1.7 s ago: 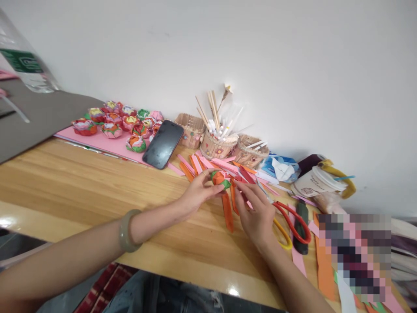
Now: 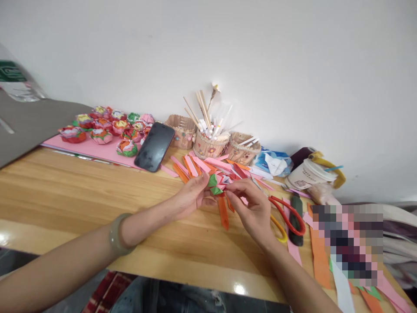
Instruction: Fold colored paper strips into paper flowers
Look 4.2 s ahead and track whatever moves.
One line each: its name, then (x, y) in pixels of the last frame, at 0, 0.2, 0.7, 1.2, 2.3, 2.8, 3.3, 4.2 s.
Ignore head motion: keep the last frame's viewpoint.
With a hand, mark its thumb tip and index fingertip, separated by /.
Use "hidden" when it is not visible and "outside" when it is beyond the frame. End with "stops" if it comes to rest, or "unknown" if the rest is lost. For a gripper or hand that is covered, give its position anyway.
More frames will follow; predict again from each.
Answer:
left hand: (210, 174)/(219, 182) (212, 176)/(217, 183) (220, 188)/(221, 171) (222, 191)/(222, 176) (223, 193)/(220, 176) (222, 192)/(219, 176) (222, 197)/(219, 176) (223, 201)/(220, 176)
right hand: (229, 192)/(226, 190) (227, 190)/(224, 189) (227, 189)/(226, 194) (229, 190)/(223, 194) (225, 189)/(223, 197) stops

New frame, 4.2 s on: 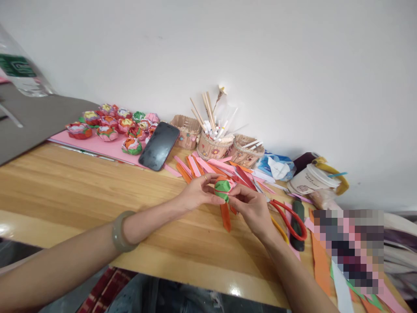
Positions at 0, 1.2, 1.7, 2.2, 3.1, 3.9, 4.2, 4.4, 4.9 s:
green, orange and pink paper flower: (224, 189) (218, 186) (219, 180) (222, 183) stops
left hand: (227, 203)/(223, 178) (224, 201)/(217, 177) (224, 190)/(219, 178) (221, 182)/(219, 180) (224, 188)/(225, 171) (222, 185)/(225, 166) (222, 186)/(225, 167) stops
right hand: (225, 196)/(228, 201) (229, 194)/(224, 191) (240, 188)/(233, 186) (234, 189)/(231, 189) (230, 191)/(230, 193) (230, 192)/(229, 195) (230, 193)/(228, 198) (234, 194)/(227, 197) (232, 194)/(225, 195)

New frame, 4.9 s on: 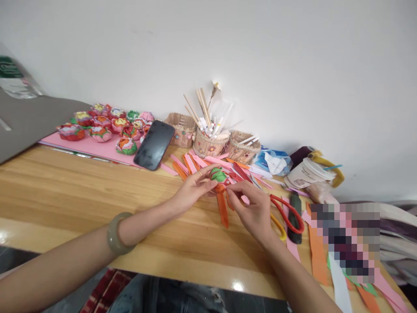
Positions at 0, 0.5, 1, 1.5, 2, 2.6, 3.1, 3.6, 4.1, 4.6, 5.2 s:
left hand: (218, 182)/(221, 166) (218, 182)/(220, 167) (217, 181)/(218, 167) (221, 186)/(223, 170) (219, 184)/(220, 170) (218, 181)/(216, 171) (215, 177)/(213, 171) (214, 174)/(221, 180) (209, 170)/(223, 180) (222, 187)/(223, 172) (221, 182)/(224, 173)
right hand: (229, 191)/(222, 192) (225, 190)/(222, 193) (227, 187)/(223, 194) (221, 194)/(224, 198) (222, 190)/(222, 194) (230, 188)/(223, 186) (232, 191)/(223, 182) (228, 190)/(225, 187) (224, 193)/(221, 191) (227, 188)/(225, 191) (226, 191)/(224, 189)

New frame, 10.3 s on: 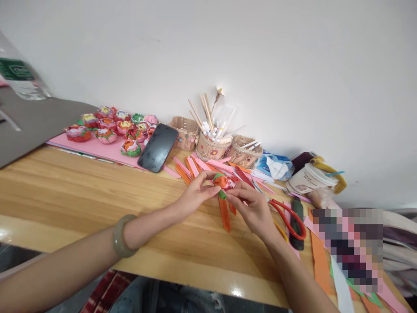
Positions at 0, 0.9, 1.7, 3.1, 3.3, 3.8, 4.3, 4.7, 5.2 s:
left hand: (223, 187)/(219, 178) (224, 186)/(220, 179) (224, 186)/(219, 179) (227, 194)/(221, 181) (228, 195)/(221, 181) (227, 195)/(225, 184) (219, 182)/(224, 187) (220, 181)/(225, 174) (227, 191)/(227, 179)
right hand: (226, 194)/(221, 198) (228, 193)/(223, 204) (229, 192)/(223, 198) (230, 195)/(228, 194) (230, 196)/(227, 195) (226, 198)/(231, 191) (237, 194)/(236, 194) (235, 193)/(232, 192) (232, 193)/(230, 193)

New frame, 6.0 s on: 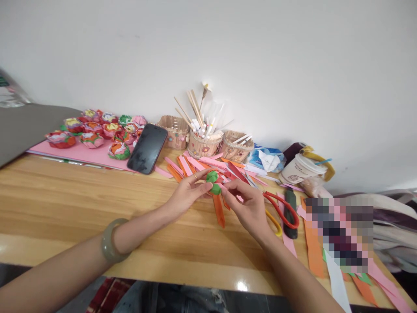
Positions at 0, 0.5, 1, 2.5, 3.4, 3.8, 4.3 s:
left hand: (214, 183)/(215, 172) (217, 186)/(216, 175) (217, 188)/(211, 171) (215, 187)/(211, 175) (215, 189)/(211, 174) (215, 192)/(213, 175) (214, 187)/(211, 174)

